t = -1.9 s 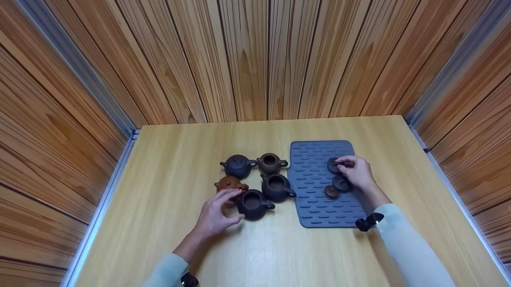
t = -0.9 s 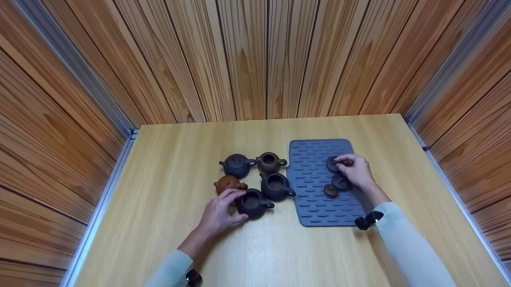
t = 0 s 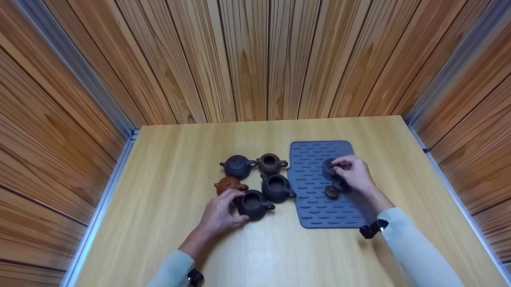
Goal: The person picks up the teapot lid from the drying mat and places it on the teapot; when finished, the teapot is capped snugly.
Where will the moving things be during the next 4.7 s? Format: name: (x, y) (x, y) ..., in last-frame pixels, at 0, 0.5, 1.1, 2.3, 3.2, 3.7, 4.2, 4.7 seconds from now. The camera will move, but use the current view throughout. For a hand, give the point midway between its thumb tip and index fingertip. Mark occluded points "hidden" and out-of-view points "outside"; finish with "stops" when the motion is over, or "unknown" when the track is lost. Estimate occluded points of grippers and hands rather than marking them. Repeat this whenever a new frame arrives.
dark round teapot lid: (332, 167) (319, 170) (297, 174) (260, 184) (252, 199) stops
right hand: (336, 166) (323, 171) (301, 175) (266, 185) (257, 199) stops

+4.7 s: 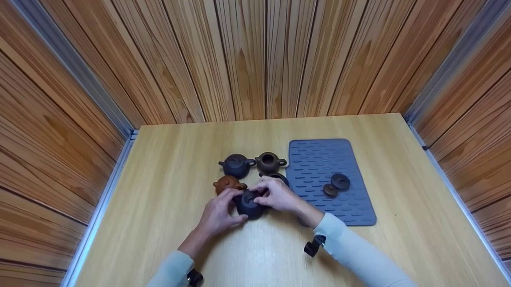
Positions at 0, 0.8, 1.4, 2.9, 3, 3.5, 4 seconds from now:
right hand: (256, 197) (255, 198) (255, 199) (294, 179) (299, 177) (324, 173) (341, 176)

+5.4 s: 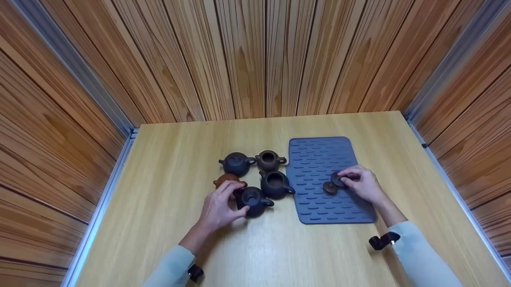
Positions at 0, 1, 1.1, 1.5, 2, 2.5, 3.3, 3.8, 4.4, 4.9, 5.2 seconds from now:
dark round teapot lid: (340, 179) (339, 179) (340, 179) (340, 179) (340, 179) (339, 179) (338, 175) (332, 171) (319, 167) (303, 166) (294, 166)
left hand: (250, 196) (267, 181) (268, 180) (274, 177) (276, 180) stops
right hand: (344, 177) (344, 177) (343, 177) (343, 177) (344, 177) (344, 177) (342, 173) (338, 171) (323, 166) (307, 165) (297, 166)

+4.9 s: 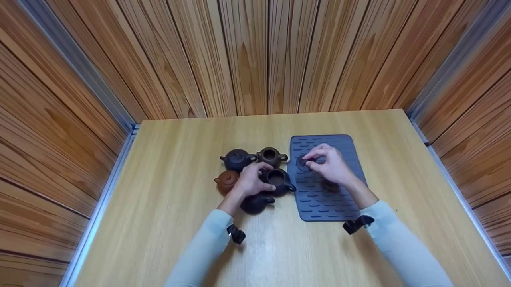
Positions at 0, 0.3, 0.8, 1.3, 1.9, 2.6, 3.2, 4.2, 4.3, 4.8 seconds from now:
dark round teapot lid: (304, 163) (295, 164) (283, 167) (277, 173) stops
right hand: (308, 162) (299, 163) (286, 165) (282, 169) (279, 174) (278, 176) (279, 176) (290, 170) (295, 168) (320, 167)

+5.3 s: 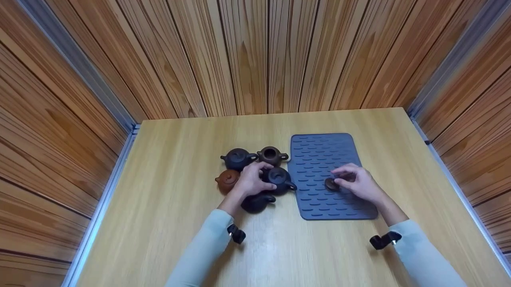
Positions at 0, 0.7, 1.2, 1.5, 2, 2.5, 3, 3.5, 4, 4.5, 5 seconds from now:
small brown teapot lid: (331, 184) (331, 185) (331, 185) (331, 186) (330, 185) (330, 186) (330, 186) (330, 185) (330, 185) (329, 178) (322, 168)
left hand: (278, 178) (277, 178) (278, 178) (277, 174) (271, 155) (272, 149) (274, 152) stops
right hand: (336, 177) (333, 186) (333, 187) (333, 187) (333, 187) (333, 187) (333, 187) (333, 187) (333, 186) (332, 179) (326, 167)

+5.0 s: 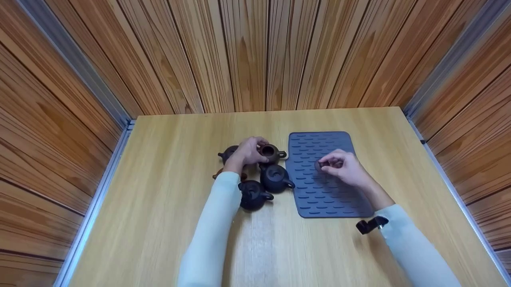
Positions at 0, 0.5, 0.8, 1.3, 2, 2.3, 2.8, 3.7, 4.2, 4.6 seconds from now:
small brown teapot lid: (321, 166) (309, 155) (299, 149) (285, 142) (272, 144) (271, 147) stops
right hand: (324, 165) (311, 155) (302, 149) (288, 142) (275, 142) (275, 145) (272, 148) (271, 149) (272, 150) (275, 147)

